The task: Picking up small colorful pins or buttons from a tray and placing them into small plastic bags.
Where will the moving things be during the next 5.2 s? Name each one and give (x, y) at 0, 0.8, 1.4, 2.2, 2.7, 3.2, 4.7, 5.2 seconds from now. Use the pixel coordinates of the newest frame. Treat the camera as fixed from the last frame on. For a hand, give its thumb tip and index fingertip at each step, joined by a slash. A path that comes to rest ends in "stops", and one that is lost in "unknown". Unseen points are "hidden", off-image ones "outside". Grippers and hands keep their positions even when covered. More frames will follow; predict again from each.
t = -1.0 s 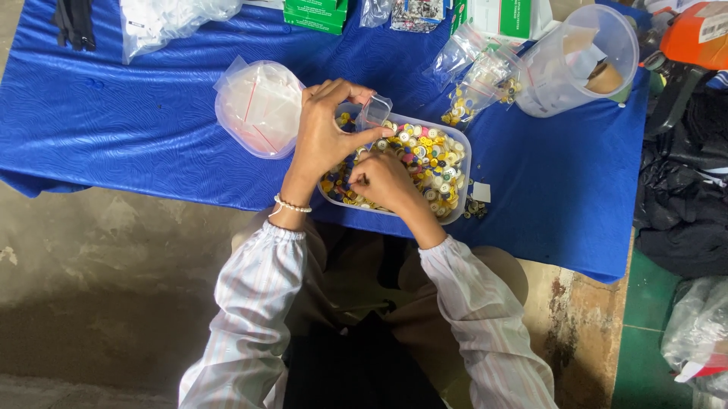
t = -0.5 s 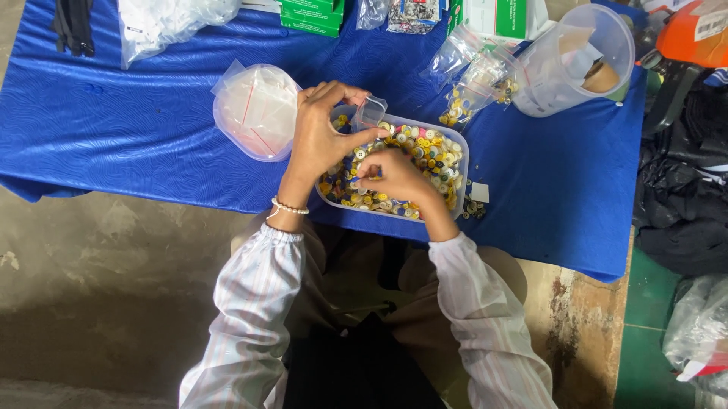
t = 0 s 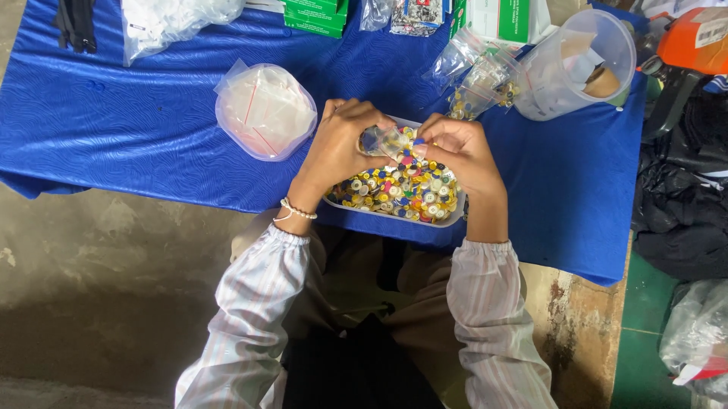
small clear plastic bag: (384, 141) (372, 119) (375, 119) (372, 127) (382, 131) (362, 108) (363, 109) (372, 132)
left hand: (388, 163)/(392, 128) (384, 141)/(373, 107) (388, 143)/(370, 115) (385, 146)/(378, 111) (384, 151)/(378, 125) (379, 127)/(362, 92) (381, 129)/(364, 94) (381, 151)/(379, 119)
right hand: (412, 151)/(414, 143) (355, 172)/(358, 172) (349, 167)/(350, 168) (408, 153)/(406, 144) (399, 129)/(404, 116) (364, 169)/(362, 174) (351, 181)/(348, 182) (399, 148)/(395, 139)

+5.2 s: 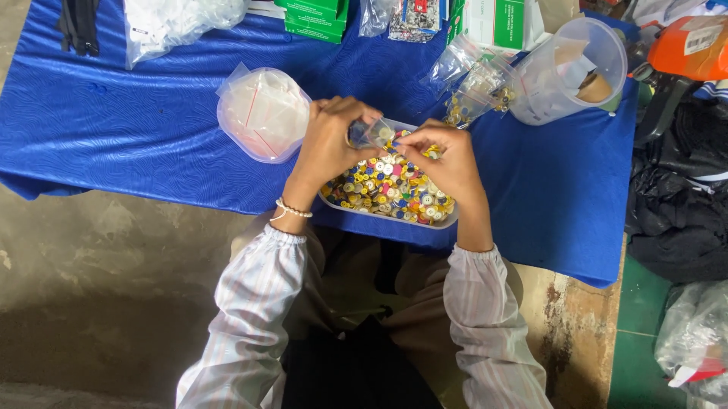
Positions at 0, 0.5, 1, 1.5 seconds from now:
small clear plastic bag: (372, 134) (358, 119) stops
left hand: (381, 153)/(379, 121) (373, 137)/(364, 106) (369, 131)/(357, 98) (370, 132)/(359, 98)
right hand: (398, 150)/(395, 141) (389, 137)/(391, 132) (355, 178)/(357, 172) (367, 168)/(361, 167)

